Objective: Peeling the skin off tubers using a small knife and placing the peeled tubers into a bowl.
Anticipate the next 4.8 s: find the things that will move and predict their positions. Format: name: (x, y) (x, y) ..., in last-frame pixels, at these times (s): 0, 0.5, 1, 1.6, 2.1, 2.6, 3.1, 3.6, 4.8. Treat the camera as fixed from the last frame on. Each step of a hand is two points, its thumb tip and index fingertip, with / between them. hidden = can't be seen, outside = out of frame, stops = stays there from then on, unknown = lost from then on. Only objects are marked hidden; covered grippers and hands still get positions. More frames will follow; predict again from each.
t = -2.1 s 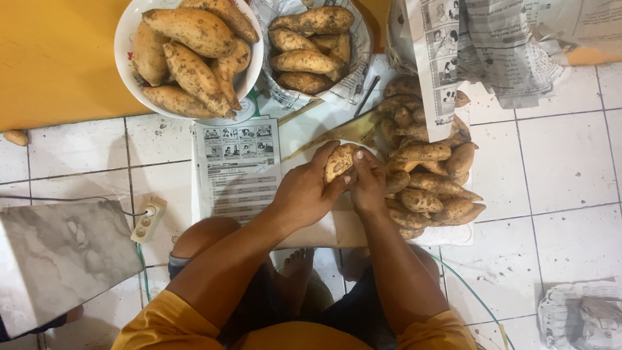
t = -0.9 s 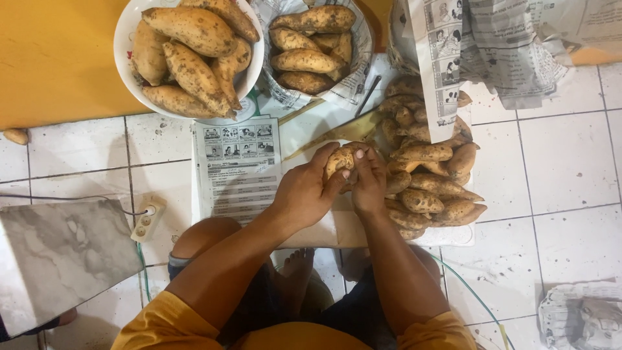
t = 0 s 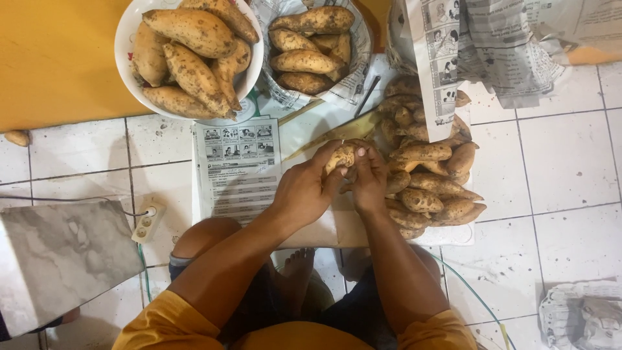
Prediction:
small pale tapered sweet potato: (340, 158) (341, 165) (345, 160) (343, 162) (338, 154) (340, 171) (346, 171) (343, 175) (359, 175)
left hand: (340, 170)/(338, 142) (345, 186)/(341, 142) (342, 170)/(355, 147) (343, 174)/(342, 147) (339, 158)/(334, 142) (334, 157)/(337, 156) (336, 158)/(343, 154) (337, 159)/(344, 156) (354, 186)/(348, 179)
right hand: (363, 149)/(352, 144) (368, 148)/(352, 157) (368, 147)/(355, 162) (364, 143)/(350, 162) (369, 153)/(357, 143) (351, 157)/(333, 156) (364, 149)/(339, 161) (360, 152)/(343, 160) (390, 143)/(360, 159)

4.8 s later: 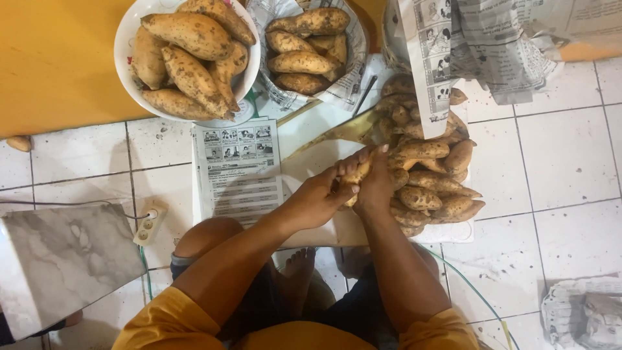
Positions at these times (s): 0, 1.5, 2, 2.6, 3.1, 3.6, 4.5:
small pale tapered sweet potato: (356, 175) (321, 147) (299, 151) (240, 137) (171, 61) stops
left hand: (351, 187)/(346, 180) (340, 151)/(326, 140) (302, 151)/(302, 128) (243, 133)/(223, 116) (171, 63)/(151, 53) (165, 53)/(149, 50) (172, 63)/(152, 55)
right hand: (386, 144)/(357, 159) (343, 178)/(340, 186) (344, 251)/(340, 236) (322, 253)/(322, 242) (323, 255)/(323, 246) stops

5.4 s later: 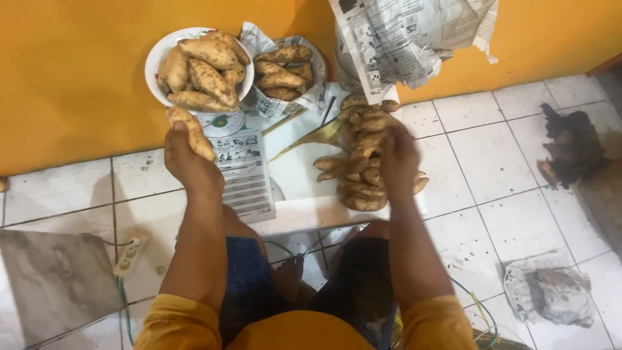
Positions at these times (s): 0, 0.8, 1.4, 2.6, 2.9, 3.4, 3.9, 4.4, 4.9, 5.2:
small pale tapered sweet potato: (191, 133) (195, 128) (180, 139) (242, 168) (266, 162) (264, 166) (236, 152) (194, 131) stops
newspaper-lined basket: (418, 34) (415, 14) (403, 88) (268, 159) (268, 159) (290, 166) (285, 157) (285, 161) stops
long dirt-speckled sweet potato: (213, 83) (213, 83) (213, 83) (213, 83) (213, 83) (213, 83) (213, 83) (207, 80) (212, 78) (278, 134)
left hand: (174, 120)/(181, 125) (189, 130)/(199, 128) (185, 136)/(200, 131) (294, 173)/(284, 150) (254, 143)/(242, 138) (269, 155)/(275, 148) (265, 151)/(273, 144) stops
right hand: (386, 137)/(387, 128) (433, 53)/(432, 38) (398, 157)/(408, 152) (277, 193)/(303, 142) (279, 175)/(292, 149) (286, 184)/(290, 165) (288, 163)/(289, 158) (215, 98)/(230, 83) (222, 92)/(234, 70) (282, 147)/(298, 138)

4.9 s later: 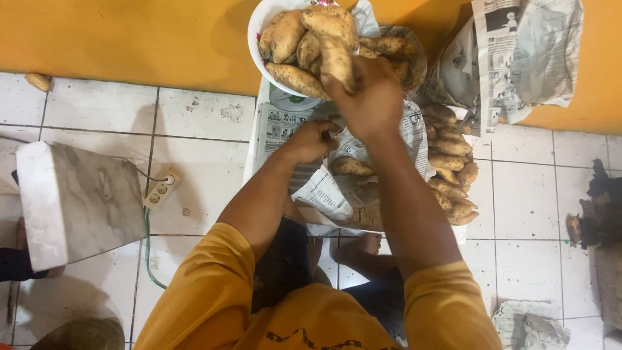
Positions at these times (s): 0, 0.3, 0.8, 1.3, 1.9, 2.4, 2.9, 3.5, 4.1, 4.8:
small pale tapered sweet potato: (352, 166) (352, 166) (352, 166) (352, 166) (352, 166) (352, 166) (352, 166) (352, 166) (350, 157) (349, 150)
newspaper-lined basket: (360, 170) (361, 170) (361, 163) (358, 169) (357, 169) (358, 162) (363, 164) (364, 160) (359, 156) (359, 154)
long dirt-speckled sweet potato: (336, 64) (377, 143) (363, 154) (350, 164) stops
large plump sweet potato: (328, 25) (328, 25) (328, 25) (326, 29) (326, 29) (407, 110) (383, 162) (362, 159) (333, 155) (332, 153)
right hand: (332, 78)/(354, 56) (371, 156)/(384, 147) (357, 159)/(360, 145) (335, 59)/(351, 17) (329, 53)/(345, 15) (396, 111)/(401, 98) (401, 138)/(385, 135) (361, 152)/(364, 138) (339, 143)/(345, 133) (358, 148)/(357, 138)

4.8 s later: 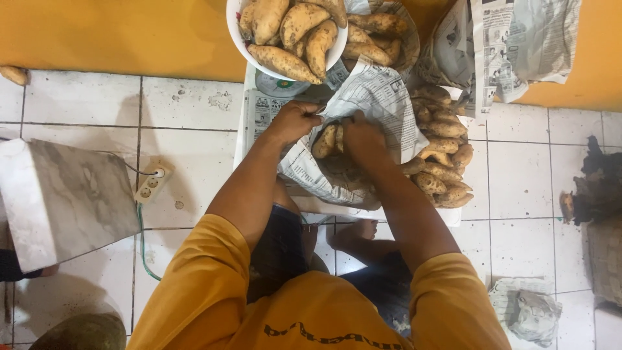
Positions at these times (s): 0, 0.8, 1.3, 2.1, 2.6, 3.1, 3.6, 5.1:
small pale tapered sweet potato: (341, 137) (370, 109) (367, 115) (345, 132) (347, 138) stops
long pointed sweet potato: (283, 63) (283, 63) (283, 63) (283, 63) (283, 63) (281, 63) hidden (340, 160)
right hand: (351, 134)/(349, 123) (364, 126)/(382, 100) (343, 126)/(372, 105) (350, 130)/(353, 121) (334, 85)/(335, 75) (287, 79)/(298, 49) (354, 159)/(357, 145) (334, 167)/(332, 154)

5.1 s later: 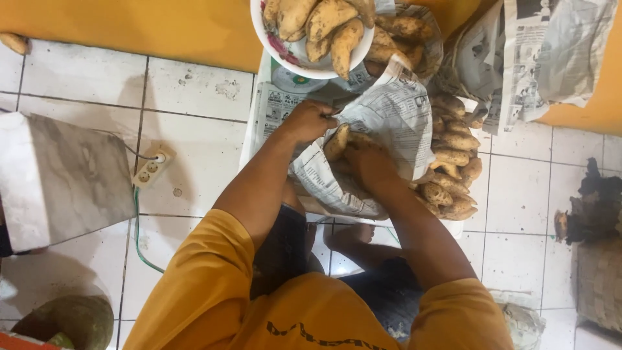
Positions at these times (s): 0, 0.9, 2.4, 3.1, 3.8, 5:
brownish oblong sweet potato: (363, 9) outside (337, 166) (336, 169) (335, 167) (341, 168)
right hand: (347, 168)/(345, 154) (360, 10)/outside (349, 179)/(346, 169) (342, 183)/(346, 172) (350, 175)/(351, 160) (333, 59)/(356, 65)

